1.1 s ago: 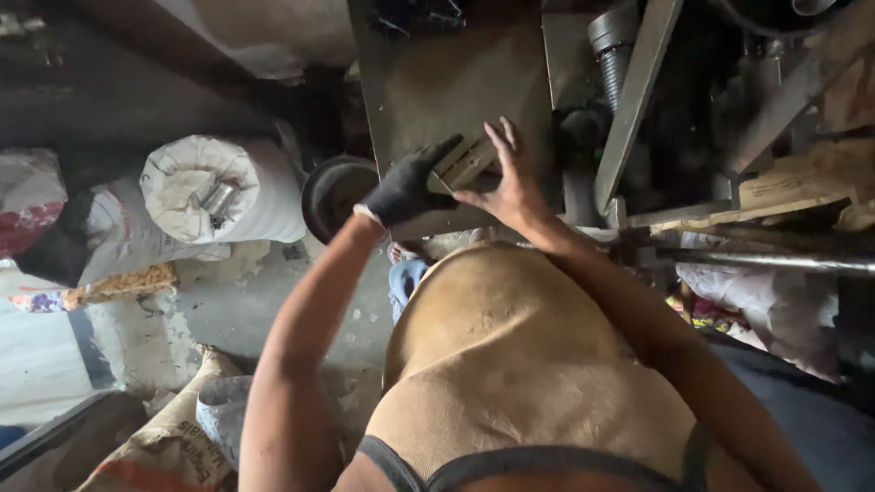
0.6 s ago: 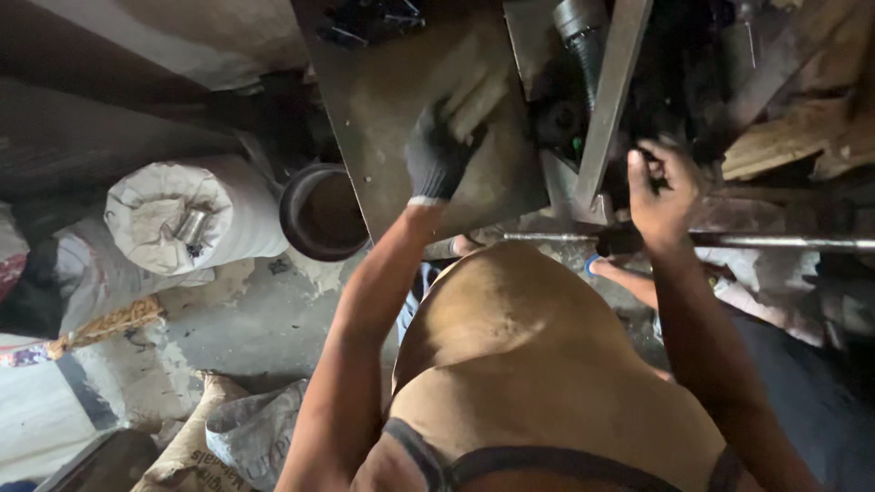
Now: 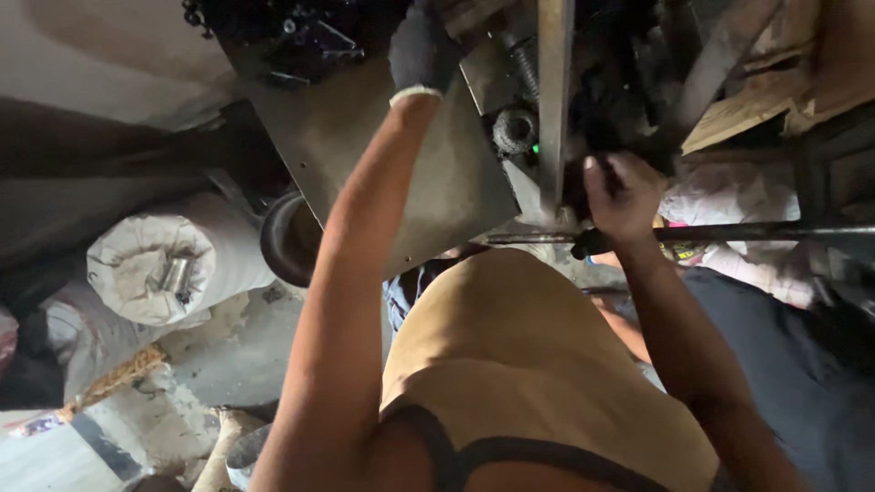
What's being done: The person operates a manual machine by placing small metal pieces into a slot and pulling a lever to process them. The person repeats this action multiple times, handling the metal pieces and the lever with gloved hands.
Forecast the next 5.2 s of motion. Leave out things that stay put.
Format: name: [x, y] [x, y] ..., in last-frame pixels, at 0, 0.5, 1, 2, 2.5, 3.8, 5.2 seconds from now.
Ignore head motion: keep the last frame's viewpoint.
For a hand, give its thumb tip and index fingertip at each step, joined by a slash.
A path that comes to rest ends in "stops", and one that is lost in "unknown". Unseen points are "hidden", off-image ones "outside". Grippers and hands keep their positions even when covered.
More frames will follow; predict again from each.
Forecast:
long steel crossbar handle: [595, 241] [595, 241] [609, 231] [558, 227] [571, 222] [553, 213] [568, 219]
small valve control lever: hidden hidden hidden hidden hidden [755, 36] outside
left hand: [469, 35]/[435, 5] [471, 27]/[457, 29] [479, 15]/outside [390, 250]/[385, 230] [489, 283]/[466, 279] [521, 267]/[501, 263] [540, 266]/[515, 270]
right hand: [591, 160]/[602, 163] [601, 155]/[611, 163] [610, 158]/[616, 154] [548, 271]/[522, 270] [828, 94]/[818, 110] [789, 59]/[792, 50] outside

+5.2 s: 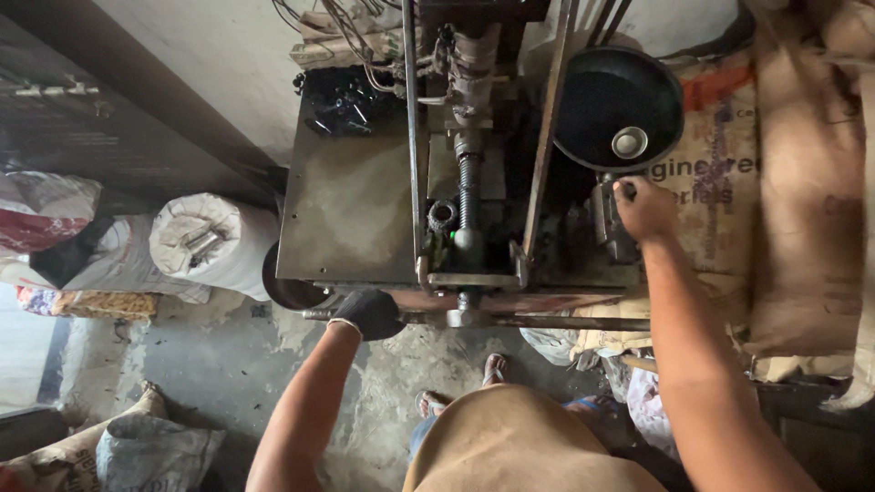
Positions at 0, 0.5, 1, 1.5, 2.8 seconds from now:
right hand: [615, 184]/[622, 180] [617, 181]/[624, 178] [621, 180]/[628, 174] [623, 180]/[627, 173] [654, 171]/[649, 159]

